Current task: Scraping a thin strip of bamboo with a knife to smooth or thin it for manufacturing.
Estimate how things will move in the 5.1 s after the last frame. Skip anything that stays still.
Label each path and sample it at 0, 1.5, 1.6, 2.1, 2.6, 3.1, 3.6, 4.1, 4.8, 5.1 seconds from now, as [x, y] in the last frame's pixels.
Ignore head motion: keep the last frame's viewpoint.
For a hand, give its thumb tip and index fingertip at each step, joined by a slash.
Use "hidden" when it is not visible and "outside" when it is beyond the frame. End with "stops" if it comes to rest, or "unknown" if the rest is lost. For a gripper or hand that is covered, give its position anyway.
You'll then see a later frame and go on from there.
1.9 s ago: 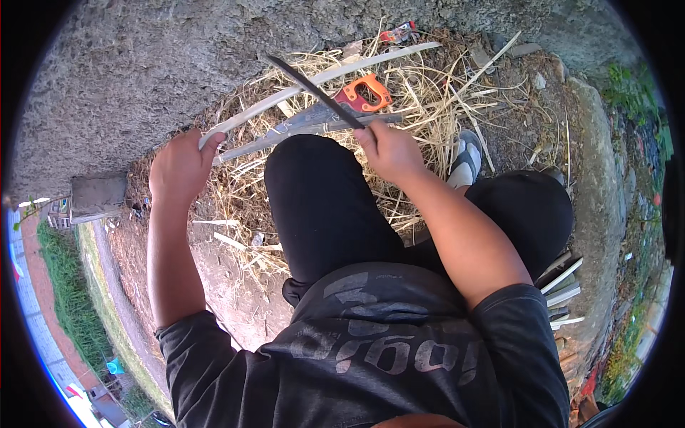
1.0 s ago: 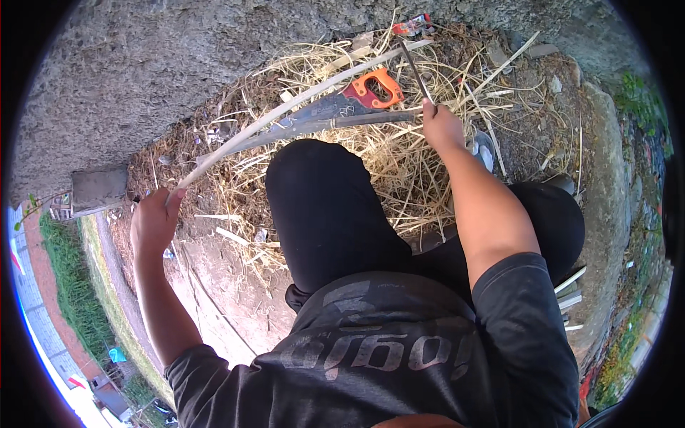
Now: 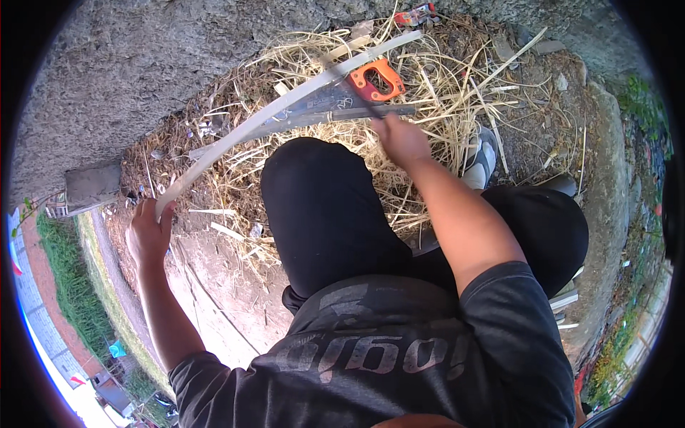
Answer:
long dark knife with wooden handle: [359, 94] [365, 81] [314, 103] [365, 78] [385, 69] [363, 91] [405, 82] [400, 82] [392, 89] [392, 87]
thin shaved bamboo strip: [268, 111] [266, 114] [261, 119] [262, 122] [261, 130] [273, 135] [275, 137] stops
left hand: [171, 199]/[156, 206] [167, 211]/[156, 222] [163, 214]/[152, 226] [164, 219]/[154, 234] [168, 222]/[157, 237] [181, 227]/[173, 242] [185, 230]/[176, 246] [187, 231]/[179, 248] stops
right hand: [378, 116]/[391, 124] [378, 100]/[390, 111] [347, 120]/[365, 124] [377, 98]/[386, 111] [391, 84]/[398, 102] [380, 109]/[394, 118] [407, 100]/[418, 112] [402, 108]/[416, 118] [402, 120]/[417, 121] [399, 113]/[413, 116]

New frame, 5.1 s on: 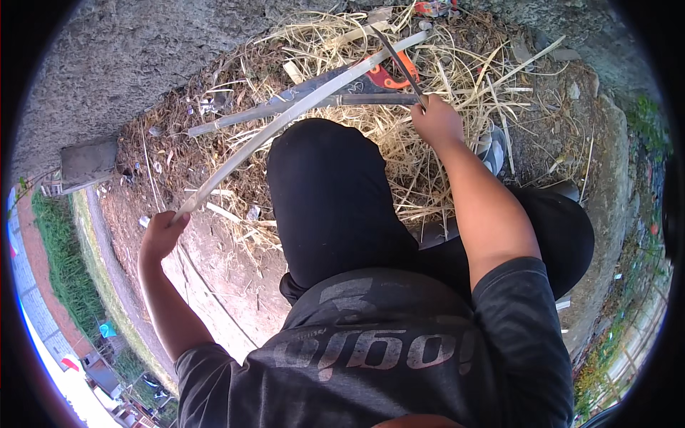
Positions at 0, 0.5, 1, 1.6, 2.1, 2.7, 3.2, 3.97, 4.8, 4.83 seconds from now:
long dark knife with wooden handle: [407, 75] [355, 89] [367, 72] [316, 103] [336, 98] [398, 74] [412, 71] [338, 78] [384, 65] [376, 63]
thin shaved bamboo strip: [283, 120] [274, 109] [270, 111] [267, 115] [275, 116] [285, 117] [288, 118] [268, 117] [270, 107] [270, 107]
left hand: [185, 212]/[178, 229] [177, 196]/[167, 212] [174, 201]/[162, 216] [173, 200]/[161, 215] [181, 206]/[170, 221] [188, 208]/[176, 221] [193, 211]/[182, 223] [175, 201]/[162, 215] [175, 194]/[160, 206] [175, 195]/[159, 206]
right hand: [412, 102]/[426, 106] [380, 117]/[395, 119] [385, 99]/[398, 105] [362, 120]/[372, 120] [373, 113]/[387, 117] [412, 93]/[422, 106] [419, 91]/[427, 104] [359, 88]/[371, 95] [399, 92]/[409, 100] [397, 91]/[407, 97]

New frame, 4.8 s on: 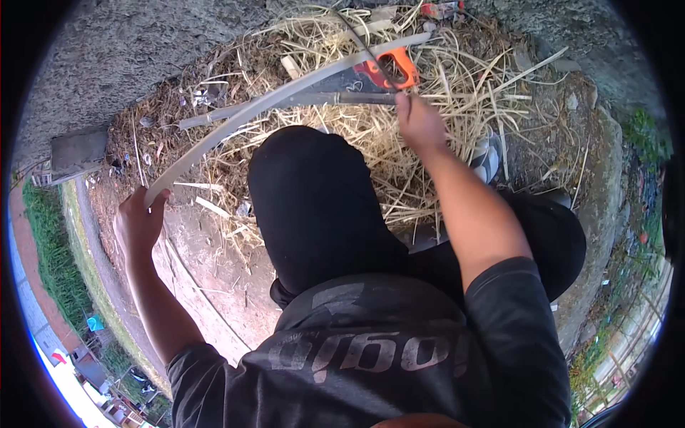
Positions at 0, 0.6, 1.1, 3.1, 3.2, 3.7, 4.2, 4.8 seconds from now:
long dark knife with wooden handle: [378, 64] [451, 63] outside outside outside [328, 15] [346, 34] [338, 28]
thin shaved bamboo strip: [265, 103] [266, 95] [272, 81] [256, 106] [308, 90] stops
left hand: [166, 191]/[150, 203] [156, 176]/[145, 172] [152, 125]/[140, 110] [348, 82]/[341, 80] [340, 42]/[345, 52] [368, 26]/[394, 31] [344, 19]/[360, 28] [344, 14]/[353, 26]
right hand: [397, 94]/[406, 100] [450, 77]/[446, 88] [506, 26]/[496, 48] [520, 34]/[501, 57] [476, 24]/[467, 48] [381, 90]/[369, 58] [517, 299]/[518, 301] [467, 313]/[473, 325]

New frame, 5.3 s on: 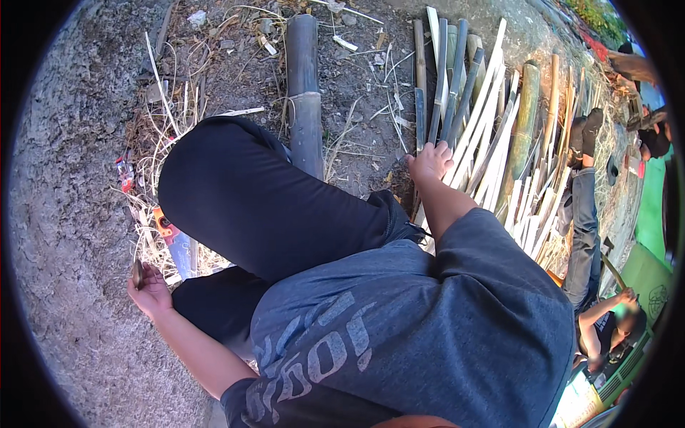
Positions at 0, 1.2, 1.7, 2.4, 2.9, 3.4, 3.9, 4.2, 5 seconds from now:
long dark knife with wooden handle: [138, 274] [138, 271] [116, 284] [91, 321] [109, 282] [114, 257] [110, 238] [79, 218] [132, 288]
wider pale bamboo strip with dark back: [441, 144] [454, 89] [310, 70] [89, 128] [111, 222] [146, 273] [149, 268] [155, 276] [156, 298]
left hand: [128, 276]/[136, 264] [127, 276]/[132, 266] [119, 282]/[122, 270] [93, 317]/[95, 297] [108, 284]/[121, 262] [120, 253]/[132, 243] [136, 256]/[138, 249] [161, 275]/[154, 271] [162, 302]/[163, 306]
right hand: [413, 154]/[429, 147] [451, 41]/[465, 29] unknown

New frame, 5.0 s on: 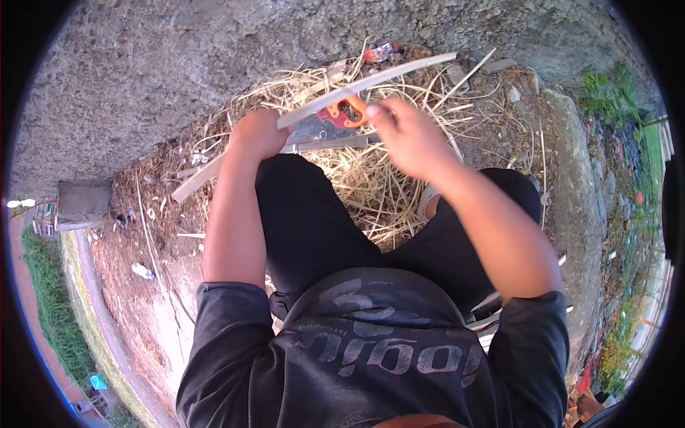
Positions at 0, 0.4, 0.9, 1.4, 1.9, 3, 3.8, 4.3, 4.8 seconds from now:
long dark knife with wooden handle: [353, 102] [344, 116] [363, 98] [382, 104] [358, 107] [335, 123] [385, 110] [362, 106] [370, 110]
wider pale bamboo strip with dark back: [291, 118] [303, 122] [300, 111] [292, 118] [281, 124] [267, 148] stops
left hand: [291, 128]/[278, 127] [294, 134]/[284, 131] [295, 120]/[283, 121] [289, 125]/[276, 130] [267, 136]/[256, 141] [251, 159]/[241, 167] [252, 157]/[241, 165] [251, 156]/[239, 161] [252, 154]/[238, 159]
right hand: [371, 108]/[379, 116] [376, 131]/[384, 130] [384, 107]/[395, 115] [389, 105]/[397, 114] [366, 114]/[382, 130] [359, 136]/[371, 144] [386, 112]/[395, 126] [375, 110]/[384, 122] [383, 115]/[391, 128]

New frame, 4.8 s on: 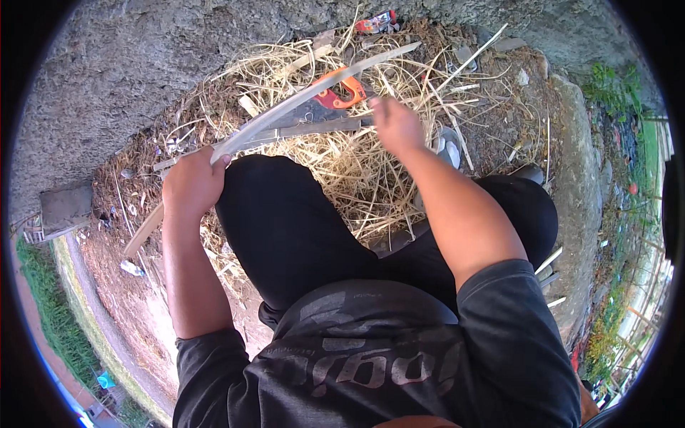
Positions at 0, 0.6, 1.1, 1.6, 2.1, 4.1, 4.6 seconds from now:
long dark knife with wooden handle: [366, 88] [322, 86] [316, 88] [291, 101] [342, 93] [350, 87] [395, 57]
wider pale bamboo strip with dark back: [241, 137] [240, 137] [237, 139] [243, 138] [255, 140] [215, 160] [160, 161]
left hand: [225, 152]/[210, 159] [225, 153]/[211, 160] [226, 154]/[212, 160] [222, 153]/[210, 161] [216, 174]/[206, 183] [169, 205]/[161, 210] [132, 192]/[122, 181]
right hand: [382, 95]/[390, 108] [367, 101]/[376, 111] [359, 103]/[368, 112] [331, 114]/[345, 118] [370, 114]/[384, 122] [381, 108]/[392, 119] [400, 66]/[404, 79]

